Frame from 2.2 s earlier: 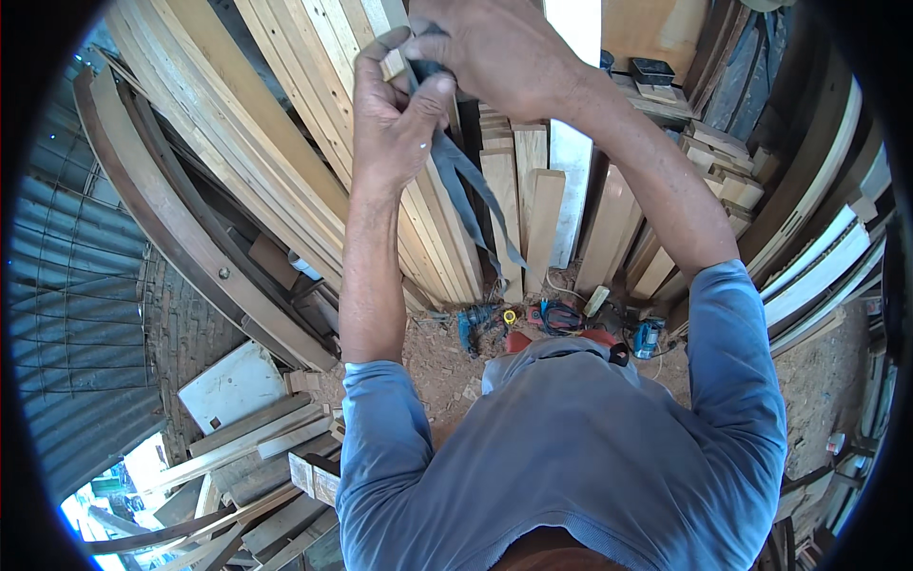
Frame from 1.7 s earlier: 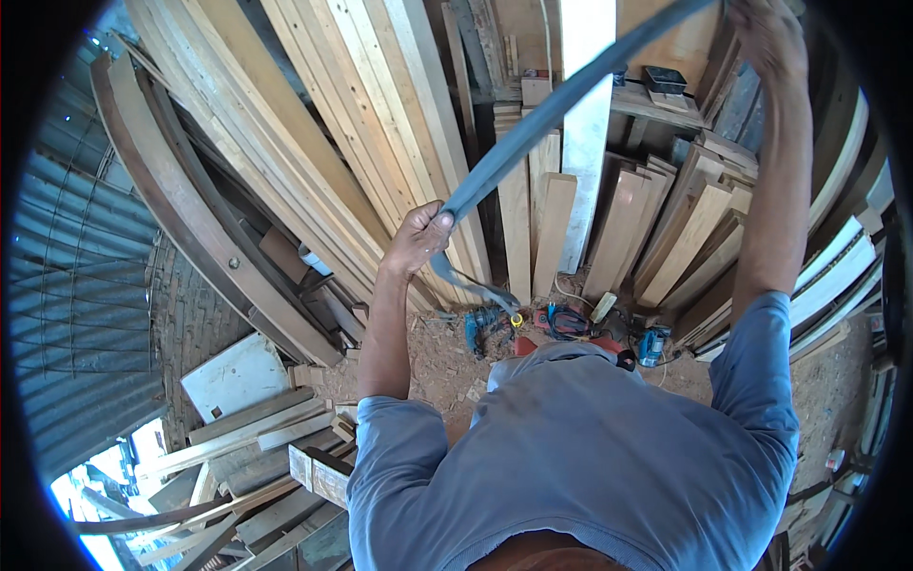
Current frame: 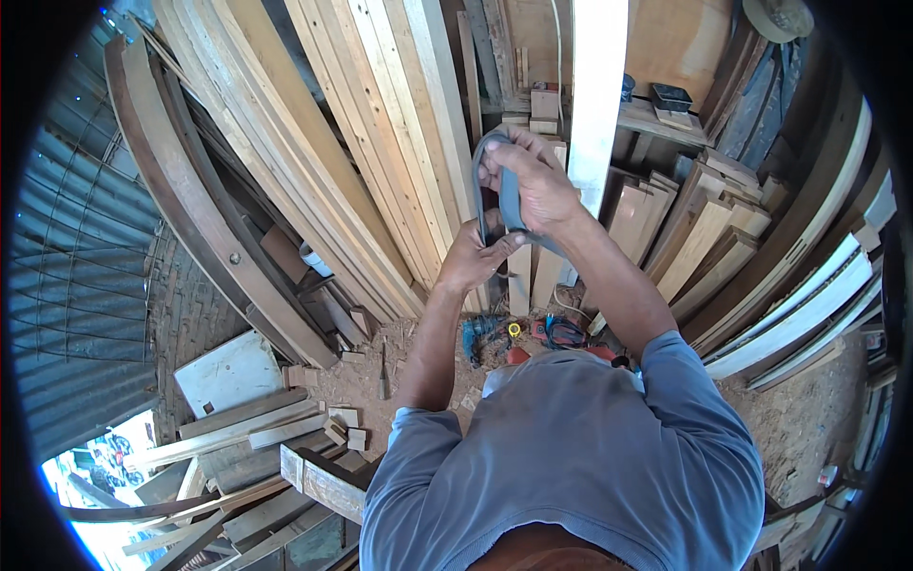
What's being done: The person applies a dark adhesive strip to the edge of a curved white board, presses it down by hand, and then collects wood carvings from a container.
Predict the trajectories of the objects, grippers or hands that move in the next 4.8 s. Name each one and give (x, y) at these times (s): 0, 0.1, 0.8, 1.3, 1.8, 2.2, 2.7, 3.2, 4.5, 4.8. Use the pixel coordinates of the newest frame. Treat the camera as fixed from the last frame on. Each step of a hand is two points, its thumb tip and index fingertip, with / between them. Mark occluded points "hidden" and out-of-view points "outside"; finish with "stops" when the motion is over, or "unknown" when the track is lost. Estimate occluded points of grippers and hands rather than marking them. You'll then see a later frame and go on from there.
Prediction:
dark gray rubber strip: (505, 186) (516, 145) (480, 180) (476, 166) (465, 180) (423, 192) (394, 216) (365, 173) (512, 190) (471, 207)
left hand: (521, 236)/(518, 224) (510, 231)/(508, 219) (368, 231)/(374, 212) (314, 195)/(325, 185) (305, 187)/(320, 192) (216, 170)/(237, 161) (300, 79)/(341, 76) (232, 29)/(296, 13) (486, 237)/(485, 241) (415, 209)/(408, 200)
right hand: (492, 145)/(494, 151) (518, 126)/(519, 134) (599, 138)/(581, 124) (598, 158)/(588, 151) (599, 182)/(584, 175) (564, 213)/(553, 208) (514, 246)/(502, 223) (441, 277)/(442, 273) (562, 147)/(549, 147) (557, 196)/(547, 197)

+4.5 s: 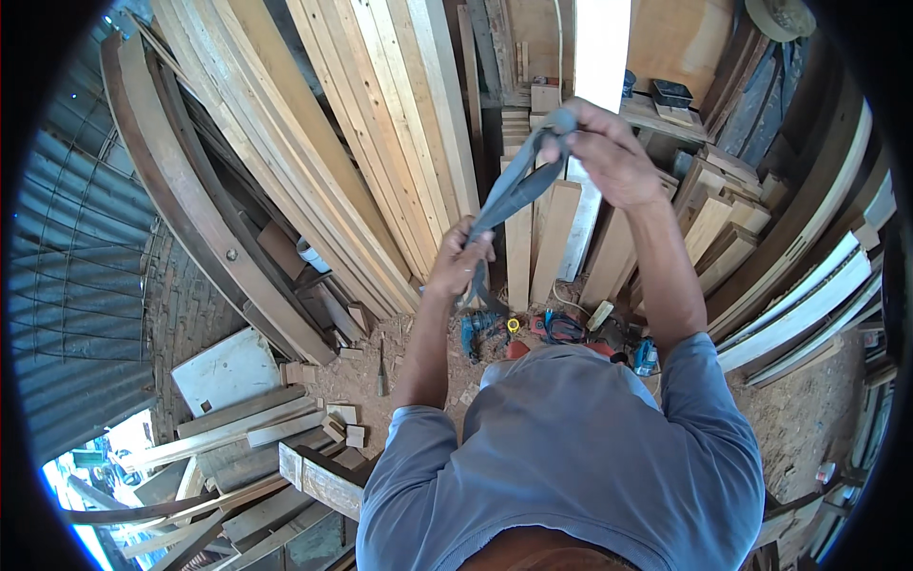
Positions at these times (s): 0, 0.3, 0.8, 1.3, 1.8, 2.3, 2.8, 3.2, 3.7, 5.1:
dark gray rubber strip: (516, 183) (474, 200) (470, 215) (502, 221) (497, 245) (469, 208) (542, 232) (558, 249) (535, 259) (594, 234)
left hand: (489, 231)/(488, 235) (418, 202)/(411, 193) (439, 188)/(428, 174) (469, 253)/(459, 223) (536, 262)/(514, 230) (494, 204)/(489, 191) (555, 240)/(555, 235) (552, 243)/(575, 255) (549, 268)/(552, 264) (596, 217)/(591, 215)
right hand: (569, 139)/(556, 139) (561, 190)/(550, 191) (488, 247)/(484, 239) (531, 220)/(521, 206) (496, 232)/(491, 218) (530, 282)/(529, 305) (574, 219)/(573, 205) (557, 216)/(554, 208) (547, 250)/(546, 245) (601, 242)/(593, 242)

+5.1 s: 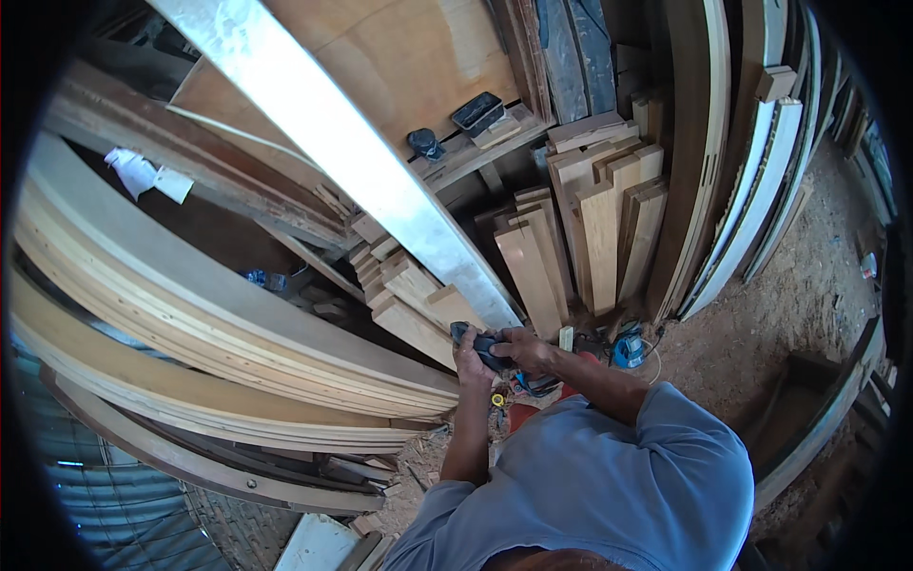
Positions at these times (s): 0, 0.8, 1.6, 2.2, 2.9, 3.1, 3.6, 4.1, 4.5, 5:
dark gray rubber strip: (482, 344) (489, 254) (393, 181) (389, 185) (400, 175) (403, 172) (407, 171) (414, 212) (449, 328) (363, 418)
black plastic bag: hidden hidden (613, 76) (618, 79) (627, 78) (631, 81) (647, 90) (556, 128) (502, 316) (407, 398)
left hand: (473, 329)/(470, 328) (489, 248)/(500, 248) (400, 190)/(379, 185) (393, 200)/(372, 183) (409, 189)/(387, 177) (407, 188)/(388, 174) (412, 189)/(391, 174) (431, 211)/(420, 209) (474, 334)/(473, 331) (388, 421)/(389, 402)
right hand: (492, 350)/(488, 347) (506, 265)/(500, 245) (615, 68)/(623, 72) (623, 65)/(622, 65) (631, 97)/(634, 96) (636, 108)/(636, 105) (642, 118)/(643, 114) (604, 205)/(609, 197) (485, 391)/(476, 388) (435, 435)/(420, 417)

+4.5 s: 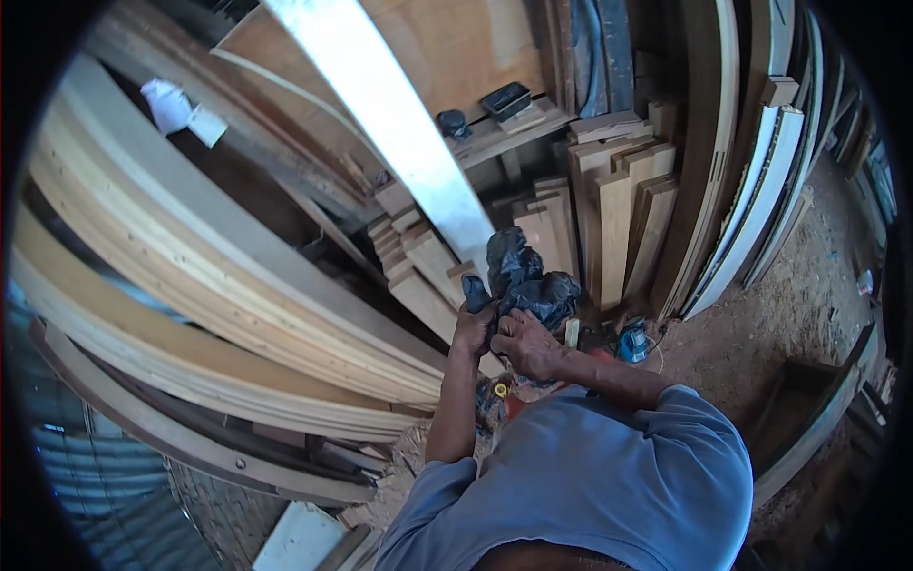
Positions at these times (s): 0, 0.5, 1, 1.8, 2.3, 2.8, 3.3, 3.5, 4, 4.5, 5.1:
dark gray rubber strip: (474, 293) (380, 379) (338, 412) (399, 375) (426, 348) (346, 346) (470, 333) (476, 353) (366, 390) (479, 360) (458, 373)
black plastic bag: (528, 283) (433, 355) (432, 333) (470, 304) (486, 341) (463, 281) (478, 302) (470, 314) (500, 328) (497, 347) (491, 353)
left hand: (499, 300)/(497, 297) (408, 382)/(410, 362) (378, 416)/(367, 398) (411, 377)/(396, 365) (444, 353)/(430, 336) (371, 314)/(361, 303) (480, 341)/(470, 319) (500, 366)/(495, 345) (388, 383)/(382, 370) (492, 364)/(475, 349) (474, 375)/(470, 364)
right hand: (510, 355)/(502, 350) (466, 387)/(450, 370) (482, 258)/(479, 255) (517, 234)/(512, 239) (461, 330)/(451, 310) (582, 310)/(572, 291) (512, 297)/(497, 278) (493, 331)/(484, 293) (537, 306)/(524, 291) (497, 329)/(507, 306) (512, 346)/(497, 314)

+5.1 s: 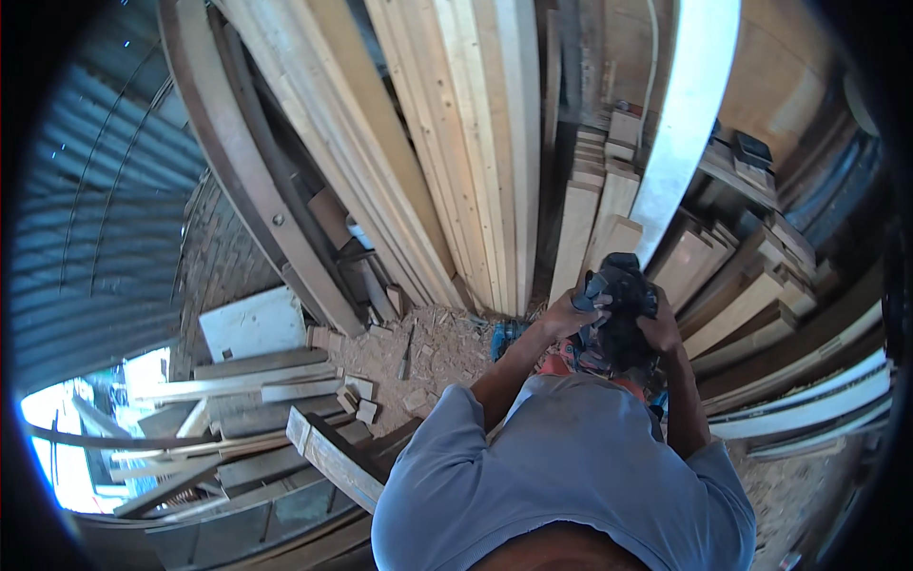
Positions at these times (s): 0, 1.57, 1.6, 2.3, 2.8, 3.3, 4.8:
dark gray rubber strip: (588, 297) (617, 269) (623, 273) (717, 255) (755, 258) (692, 122) (704, 142)
black plastic bag: (621, 307) (650, 278) (656, 283) (723, 282) (769, 296) (858, 237) (831, 249)
left hand: (600, 310)/(602, 299) (633, 294)/(637, 275) (637, 299)/(640, 280) (725, 280)/(725, 270) (761, 274)/(756, 270) (686, 131)/(687, 111) (693, 141)/(700, 121)
right hand: (640, 317)/(648, 283) (639, 309)/(657, 281) (644, 313)/(655, 284) (722, 304)/(727, 293) (782, 298)/(786, 274) (855, 231)/(865, 247) (844, 238)/(842, 240)

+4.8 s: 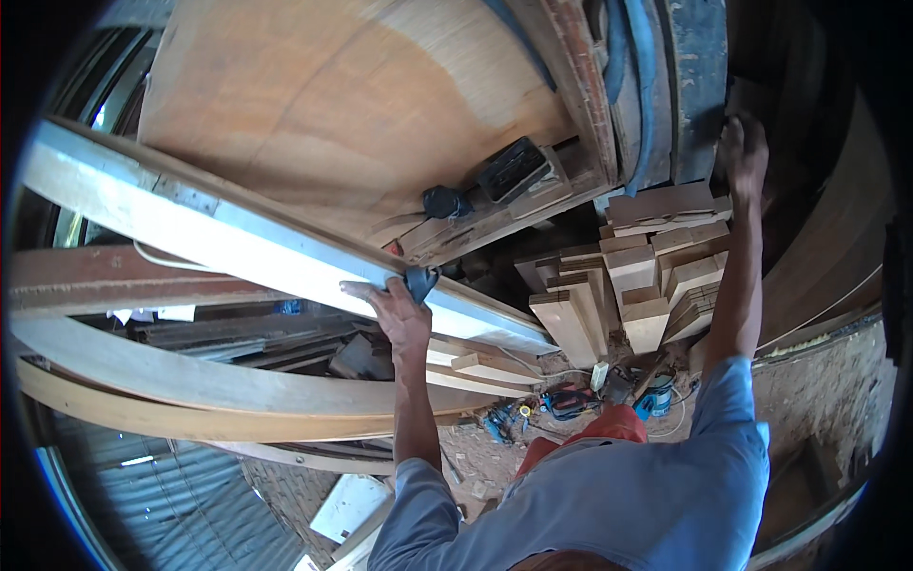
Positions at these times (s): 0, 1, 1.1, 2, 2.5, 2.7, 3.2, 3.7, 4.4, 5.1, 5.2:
dark gray rubber strip: (419, 284) (459, 381) (450, 388) (503, 389) (488, 377) (465, 367) (475, 389) (471, 392) (500, 359) (535, 274) (532, 264)
left hand: (409, 300)/(393, 278) (471, 373)/(477, 363) (462, 376)/(466, 367) (520, 416)/(497, 370) (491, 395)/(487, 376) (472, 389)/(470, 374) (482, 389)/(482, 370) (460, 385)/(459, 360) (437, 363)/(435, 335) (352, 246)/(296, 258) (349, 247)/(294, 262)
right hand: (735, 119)/(735, 117) (481, 415)/(473, 385) (480, 421)/(473, 394) (497, 403)/(496, 392) (491, 396)/(490, 381) (497, 378)/(499, 344) (485, 381)/(478, 372) (474, 413)/(476, 372) (498, 362)/(490, 350) (530, 281)/(527, 262) (528, 270)/(525, 251)

